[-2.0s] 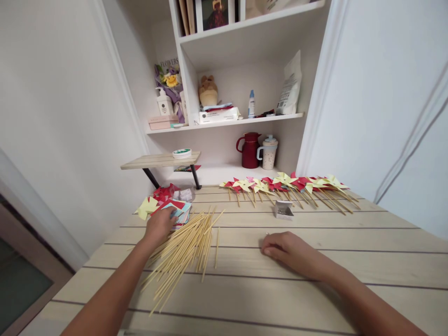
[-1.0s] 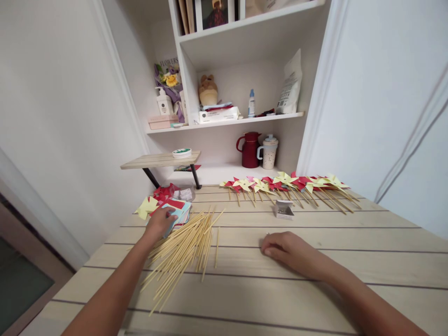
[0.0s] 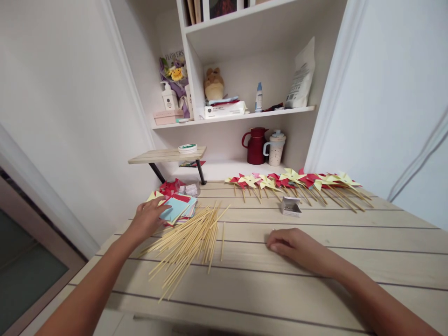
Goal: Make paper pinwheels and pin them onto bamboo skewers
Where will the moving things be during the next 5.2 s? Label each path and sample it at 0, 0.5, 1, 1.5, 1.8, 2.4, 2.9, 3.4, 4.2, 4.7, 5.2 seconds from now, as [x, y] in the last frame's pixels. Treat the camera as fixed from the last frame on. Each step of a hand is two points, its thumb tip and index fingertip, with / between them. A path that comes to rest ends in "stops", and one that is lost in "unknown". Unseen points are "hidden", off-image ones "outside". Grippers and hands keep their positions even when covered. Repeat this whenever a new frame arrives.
light blue pinwheel paper: [174, 210] [166, 204] [243, 190] [273, 200] [265, 208] [267, 212] [268, 211] [269, 211] [247, 204] [247, 203] [253, 205]
left hand: [161, 220]/[171, 210] [162, 200]/[165, 200] [238, 214]/[248, 212] [253, 203]/[249, 191] [223, 195]/[233, 196] [261, 210]/[262, 214] [252, 205]/[257, 211] [253, 205]/[258, 210] [243, 199]/[243, 196] [242, 200]/[243, 194] [246, 203]/[252, 201]
right hand: [274, 245]/[274, 255] [273, 235]/[268, 241] [279, 209]/[258, 213] [270, 197]/[267, 192] [262, 204]/[262, 202] [271, 207]/[267, 205] [276, 205]/[275, 206] [277, 203]/[277, 207] [280, 202]/[276, 197] [270, 219]/[263, 205] [266, 220]/[260, 222]

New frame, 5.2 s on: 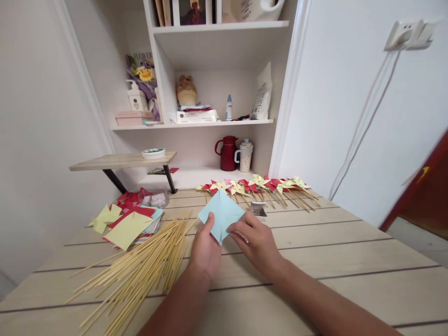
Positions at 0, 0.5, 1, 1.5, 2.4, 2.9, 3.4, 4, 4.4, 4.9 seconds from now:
light blue pinwheel paper: [221, 215] [225, 212] [228, 216] [221, 214] [238, 218] [238, 217] [237, 217] [238, 218] [234, 221] [221, 216]
left hand: [215, 213]/[221, 209] [223, 213]/[231, 213] [236, 222]/[237, 217] [227, 220]/[226, 218] [228, 215]/[220, 203] [237, 222]/[238, 225] [235, 221]/[236, 226] [234, 218]/[235, 217] [232, 221]/[231, 223] [220, 214]/[219, 215]
right hand: [234, 230]/[228, 232] [234, 221]/[235, 227] [235, 223]/[238, 230] [240, 216]/[241, 209] [240, 221]/[241, 220] [243, 217]/[243, 220] [242, 216]/[242, 224] [241, 218]/[240, 223] [239, 219]/[240, 226] [242, 226]/[236, 208]

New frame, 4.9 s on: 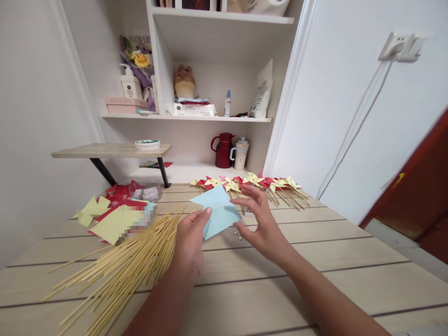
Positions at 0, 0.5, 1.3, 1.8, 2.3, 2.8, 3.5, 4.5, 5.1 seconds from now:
light blue pinwheel paper: [216, 211] [219, 211] [216, 213] [216, 211] [218, 208] [219, 209] [230, 216] [239, 211] [232, 218]
left hand: [215, 209]/[214, 210] [218, 211]/[217, 215] [214, 210]/[213, 214] [216, 211]/[216, 213] [219, 213]/[216, 215] [223, 215]/[219, 215] [225, 217]/[227, 217] [233, 216]/[225, 209] [231, 218]/[228, 219]
right hand: [237, 222]/[232, 204] [234, 224]/[231, 224] [221, 232]/[220, 228] [220, 231]/[219, 233] [227, 218]/[230, 225] [227, 219]/[230, 227] [236, 216]/[241, 193] [240, 210]/[240, 212] [236, 212]/[237, 221]

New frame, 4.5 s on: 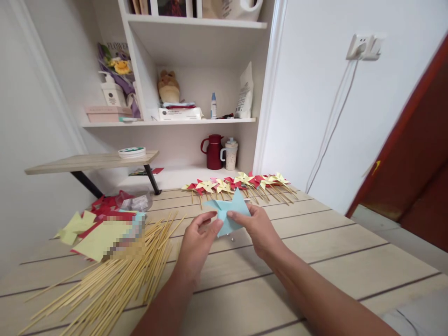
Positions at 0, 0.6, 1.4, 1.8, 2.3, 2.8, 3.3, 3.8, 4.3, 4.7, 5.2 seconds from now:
light blue pinwheel paper: [227, 214] [221, 222] [221, 225] [221, 225] [204, 217] [204, 218] [208, 215] [210, 214] [210, 214] [222, 225] [223, 225]
left hand: [220, 219]/[214, 213] [219, 221]/[217, 223] [220, 222]/[219, 226] [221, 223]/[221, 225] [202, 214]/[201, 218] [200, 214]/[202, 217] [207, 216]/[206, 219] [210, 217]/[208, 220] [207, 216]/[208, 221] [218, 224]/[220, 228] [215, 218]/[211, 211]
right hand: [227, 213]/[229, 214] [223, 215]/[226, 224] [221, 219]/[223, 223] [220, 219]/[223, 224] [225, 218]/[224, 203] [214, 235]/[206, 230] [215, 224]/[216, 229] [216, 223]/[219, 229] [222, 217]/[222, 210] [223, 225]/[223, 216] [224, 221]/[227, 225]

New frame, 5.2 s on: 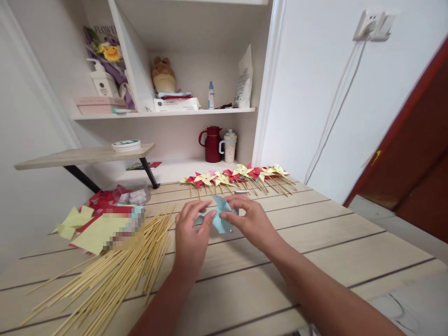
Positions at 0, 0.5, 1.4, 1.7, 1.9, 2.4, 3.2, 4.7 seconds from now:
light blue pinwheel paper: [221, 217] [220, 207] [217, 212] [207, 210] [199, 209] [202, 211] [208, 208] [206, 209]
left hand: [212, 211]/[208, 203] [216, 211]/[214, 209] [218, 213]/[215, 216] [207, 208]/[206, 212] [198, 206]/[199, 209] [204, 209]/[205, 213] [207, 208]/[208, 212] [209, 209]/[208, 212]
right hand: [221, 213]/[224, 216] [224, 205]/[225, 209] [218, 210]/[221, 215] [226, 206]/[225, 192] [223, 214]/[217, 195] [215, 220]/[212, 222] [222, 213]/[218, 192] [215, 221]/[213, 221]

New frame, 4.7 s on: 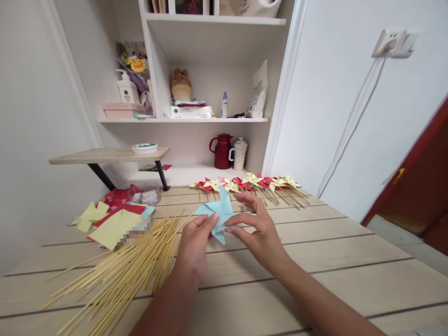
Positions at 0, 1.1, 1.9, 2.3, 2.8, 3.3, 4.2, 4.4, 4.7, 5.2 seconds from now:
light blue pinwheel paper: [220, 214] [222, 214] [225, 215] [225, 214] [227, 216] [231, 219] [231, 226] [231, 226] [222, 219] [211, 219]
left hand: [222, 215]/[221, 217] [224, 216]/[222, 219] [225, 216]/[224, 219] [225, 218]/[224, 222] [229, 219]/[228, 225] [234, 222]/[231, 223] [223, 228]/[227, 227] [223, 227]/[229, 230] [224, 223]/[225, 223] [216, 218]/[212, 218]
right hand: [228, 226]/[227, 227] [232, 221]/[239, 228] [231, 220]/[236, 217] [233, 217]/[234, 196] [231, 222]/[233, 224] [235, 223]/[233, 224] [238, 228]/[234, 230] [237, 228]/[231, 228] [238, 217]/[234, 210] [245, 206]/[243, 196]

